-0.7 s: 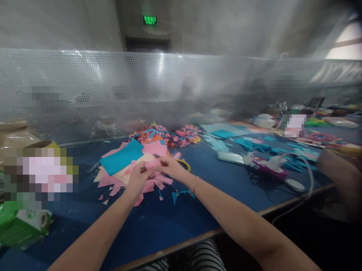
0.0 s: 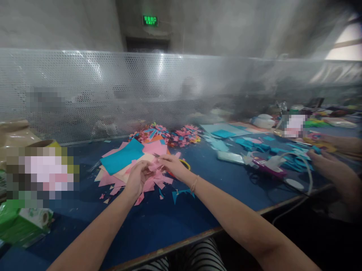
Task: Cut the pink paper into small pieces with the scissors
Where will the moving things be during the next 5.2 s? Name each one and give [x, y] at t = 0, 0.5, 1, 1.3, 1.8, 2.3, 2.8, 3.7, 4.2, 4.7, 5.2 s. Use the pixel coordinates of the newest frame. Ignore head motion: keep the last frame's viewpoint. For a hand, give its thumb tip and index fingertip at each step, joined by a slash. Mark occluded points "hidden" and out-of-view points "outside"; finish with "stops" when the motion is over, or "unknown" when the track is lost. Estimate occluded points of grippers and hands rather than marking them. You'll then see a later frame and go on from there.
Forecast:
left hand: [149, 164]/[150, 165] [153, 164]/[150, 165] [151, 163]/[150, 162] [152, 164]/[149, 163] [152, 164]/[149, 162] [156, 166]/[154, 166] [155, 167]/[154, 169] [154, 169]/[154, 171] [156, 168]/[155, 171] [157, 169]/[157, 167] [152, 169]/[153, 168]
right hand: [159, 161]/[157, 163] [158, 163]/[157, 162] [157, 164]/[157, 162] [158, 164]/[157, 162] [158, 164]/[156, 161] [158, 165]/[159, 166] [159, 166]/[159, 169] [159, 167]/[160, 169] [160, 165]/[158, 161] [159, 167]/[159, 165] [160, 166]/[160, 166]

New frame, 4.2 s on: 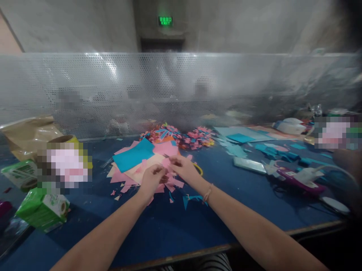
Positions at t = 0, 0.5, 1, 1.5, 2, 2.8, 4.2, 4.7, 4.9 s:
left hand: [167, 170]/[166, 173] [168, 171]/[169, 169] [163, 170]/[164, 169] [161, 171]/[165, 168] [164, 166]/[163, 165] [165, 166]/[163, 164] [168, 168]/[169, 163] stops
right hand: [171, 167]/[169, 162] [170, 169]/[170, 167] [171, 168]/[171, 167] [176, 167]/[171, 165] [177, 165]/[169, 162] [176, 164]/[169, 163] [176, 169]/[170, 169] [172, 168]/[168, 168] [174, 167]/[168, 166]

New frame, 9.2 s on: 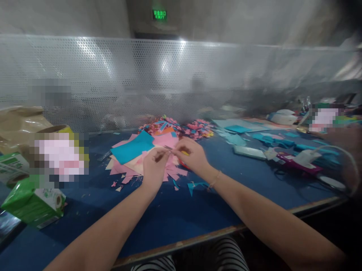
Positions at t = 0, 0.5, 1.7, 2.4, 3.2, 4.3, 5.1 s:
left hand: [169, 153]/[169, 151] [170, 152]/[169, 151] [172, 155]/[168, 149] [171, 154]/[168, 153] [171, 154]/[170, 156] [172, 156]/[173, 159] [169, 153]/[168, 155]
right hand: [173, 150]/[176, 153] [173, 152]/[174, 149] [173, 152]/[170, 148] [173, 152]/[170, 154] [173, 152]/[173, 156] [174, 152]/[173, 155] [173, 155]/[168, 155]

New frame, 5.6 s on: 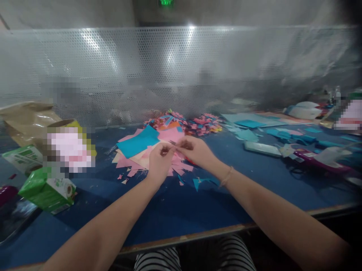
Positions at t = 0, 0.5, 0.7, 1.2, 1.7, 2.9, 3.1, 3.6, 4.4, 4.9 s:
left hand: [174, 148]/[174, 149] [170, 148]/[171, 150] [173, 152]/[174, 153] [177, 151]/[176, 154] [175, 149]/[174, 149] [176, 152]/[171, 147] [175, 148]/[175, 149] [172, 150]/[174, 153] [145, 140]/[142, 146] [163, 142]/[161, 151]
right hand: [178, 149]/[177, 147] [179, 146]/[179, 145] [181, 146]/[179, 145] [178, 148]/[176, 148] [179, 145]/[175, 143] [181, 145]/[176, 144] [180, 150]/[173, 149] [182, 150]/[176, 151] [181, 154]/[177, 155] [183, 148]/[177, 147]

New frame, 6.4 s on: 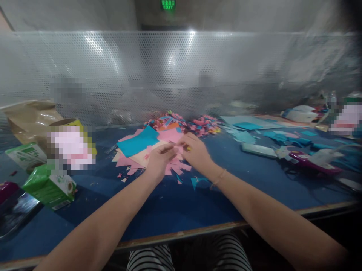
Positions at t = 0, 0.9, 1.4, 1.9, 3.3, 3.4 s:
left hand: [178, 150]/[177, 146] [174, 147]/[172, 142] [174, 147]/[172, 143] [170, 145]/[169, 143] [175, 147]/[175, 145] [176, 149]/[176, 148]
right hand: [186, 147]/[177, 148] [179, 147]/[174, 145] [178, 147]/[175, 146] [175, 150]/[176, 148] [179, 144]/[175, 145] [179, 143]/[176, 145]

